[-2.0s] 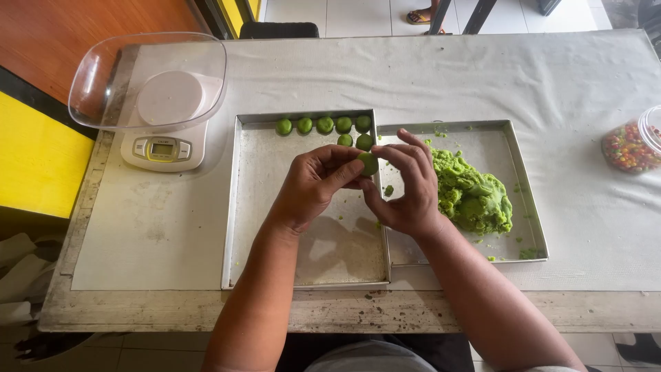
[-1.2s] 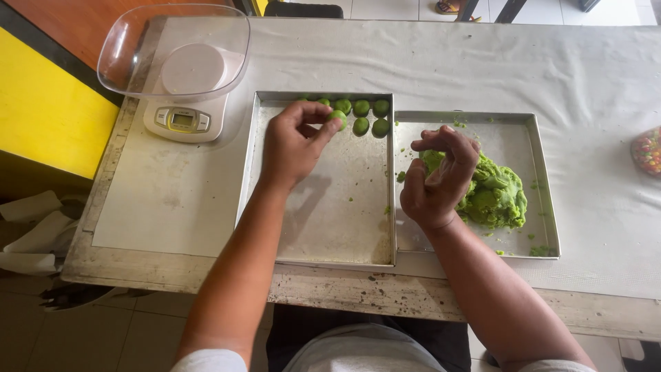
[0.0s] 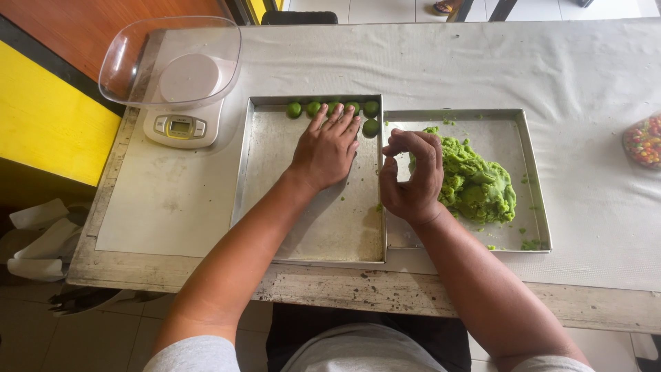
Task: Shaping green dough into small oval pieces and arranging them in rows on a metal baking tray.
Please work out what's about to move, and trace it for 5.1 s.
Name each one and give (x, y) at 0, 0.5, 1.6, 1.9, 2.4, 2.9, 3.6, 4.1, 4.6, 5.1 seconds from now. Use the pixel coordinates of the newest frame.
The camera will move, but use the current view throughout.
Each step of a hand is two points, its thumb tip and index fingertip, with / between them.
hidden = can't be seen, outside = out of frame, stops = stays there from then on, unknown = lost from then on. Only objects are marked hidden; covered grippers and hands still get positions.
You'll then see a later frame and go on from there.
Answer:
left hand: (358, 143)/(361, 120) (358, 143)/(360, 114) (335, 133)/(336, 120) (335, 133)/(334, 119) (345, 120)/(341, 104) (373, 141)/(369, 124) (382, 149)/(383, 137) (382, 150)/(380, 143) stops
right hand: (394, 156)/(394, 132) (396, 156)/(395, 132) (398, 155)/(400, 128) (397, 154)/(400, 128) (401, 152)/(404, 126) (406, 131)/(409, 112) (444, 139)/(448, 136) (451, 140)/(447, 139) (451, 144)/(450, 144) (481, 140)/(474, 140)

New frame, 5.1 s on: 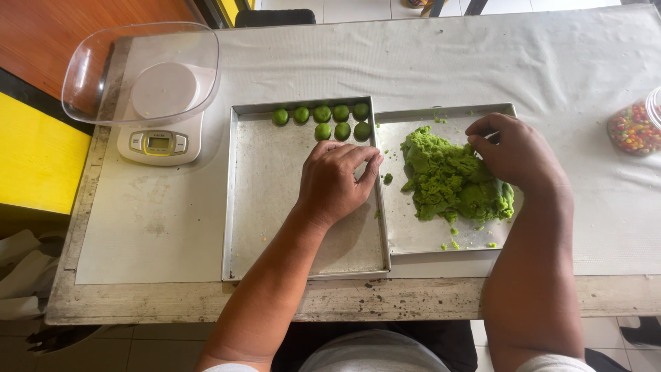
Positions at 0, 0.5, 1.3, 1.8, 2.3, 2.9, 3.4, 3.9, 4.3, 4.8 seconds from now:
small green dough piece: hidden hidden hidden hidden (524, 193) (521, 189) (476, 140) (381, 145) (380, 147) (396, 148)
left hand: (377, 158)/(377, 153) (381, 163)/(378, 157) (381, 167)/(380, 161) (381, 167)/(379, 162) (380, 167)/(378, 164) (380, 166)/(378, 161) (383, 168)/(382, 147) (382, 161)/(372, 134) (384, 159)/(378, 140) (383, 150)/(390, 133)
right hand: (476, 140)/(469, 139) (463, 148)/(464, 149) (508, 169)/(505, 175) (521, 206)/(504, 171) (513, 201)/(509, 188) (523, 193)/(514, 189) (470, 150)/(468, 128) (381, 153)/(385, 129) (393, 152)/(384, 125) (392, 156)/(397, 138)

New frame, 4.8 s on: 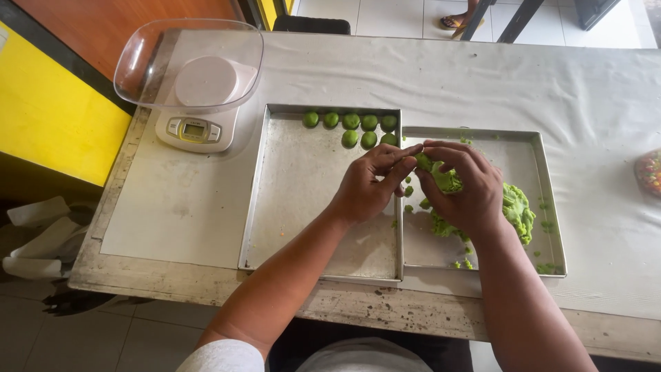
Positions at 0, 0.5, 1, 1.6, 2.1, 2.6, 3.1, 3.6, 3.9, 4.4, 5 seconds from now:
small green dough piece: (423, 161) (446, 157) (446, 158) (430, 163) (430, 153) (422, 163) hidden hidden hidden hidden hidden
left hand: (412, 162)/(420, 146) (429, 195)/(435, 172) (412, 166)/(414, 157) (408, 160)/(407, 151) (413, 163)/(419, 151) (416, 169)/(416, 153) (364, 129)/(418, 129) (343, 132)/(396, 119) (319, 130)/(374, 109) (324, 136)/(383, 117) (309, 134)/(372, 108)
right hand: (418, 168)/(425, 152) (443, 159)/(451, 138) (443, 160)/(451, 140) (426, 167)/(440, 151) (423, 161)/(439, 135) (416, 169)/(427, 151) (395, 184)/(382, 170) (367, 216)/(349, 172) (359, 229)/(339, 190) (355, 220)/(337, 181) (374, 220)/(349, 188)

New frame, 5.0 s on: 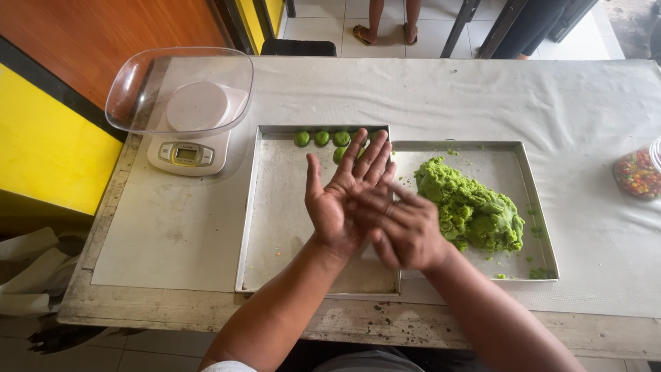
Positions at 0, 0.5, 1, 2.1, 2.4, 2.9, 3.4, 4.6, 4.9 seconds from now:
left hand: (304, 154)/(363, 126) (290, 163)/(345, 128) (301, 162)/(357, 132) (309, 162)/(372, 138) (303, 163)/(360, 136) (313, 167)/(373, 146) (299, 169)/(354, 152) (288, 170)/(351, 134) (288, 168)/(349, 131)
right hand: (371, 235)/(345, 205) (367, 225)/(347, 191) (371, 221)/(350, 183) (363, 225)/(344, 192) (360, 235)/(337, 193) (370, 233)/(346, 198) (358, 256)/(337, 210) (361, 252)/(334, 210) (359, 247)/(334, 207)

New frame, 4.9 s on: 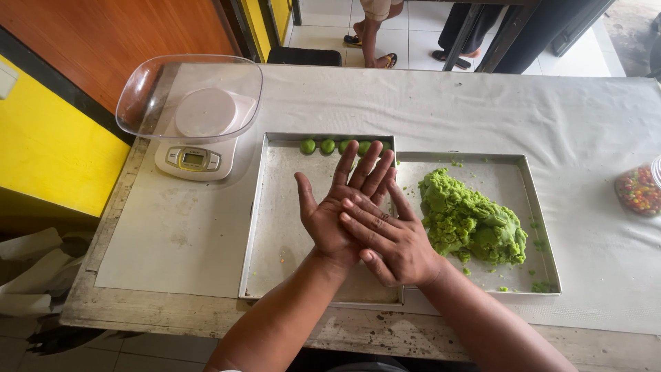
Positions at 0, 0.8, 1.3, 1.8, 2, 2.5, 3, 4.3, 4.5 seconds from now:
small green dough piece: hidden (358, 223) (347, 218) (355, 221) (358, 223) (368, 213) (366, 211) (397, 197) (409, 191)
left hand: (294, 175)/(356, 141) (305, 173)/(371, 147) (293, 173)/(348, 140) (297, 174)/(357, 140) (301, 172)/(364, 141) (317, 169)/(375, 147) (315, 165)/(373, 142) (362, 171)/(393, 160) (396, 186)/(406, 176)
right hand: (364, 256)/(340, 215) (364, 235)/(351, 206) (360, 253)/(346, 216) (365, 253)/(342, 217) (366, 236)/(354, 198) (354, 226)/(365, 206) (366, 226)/(374, 202) (382, 209)/(404, 189) (390, 196)/(419, 185)

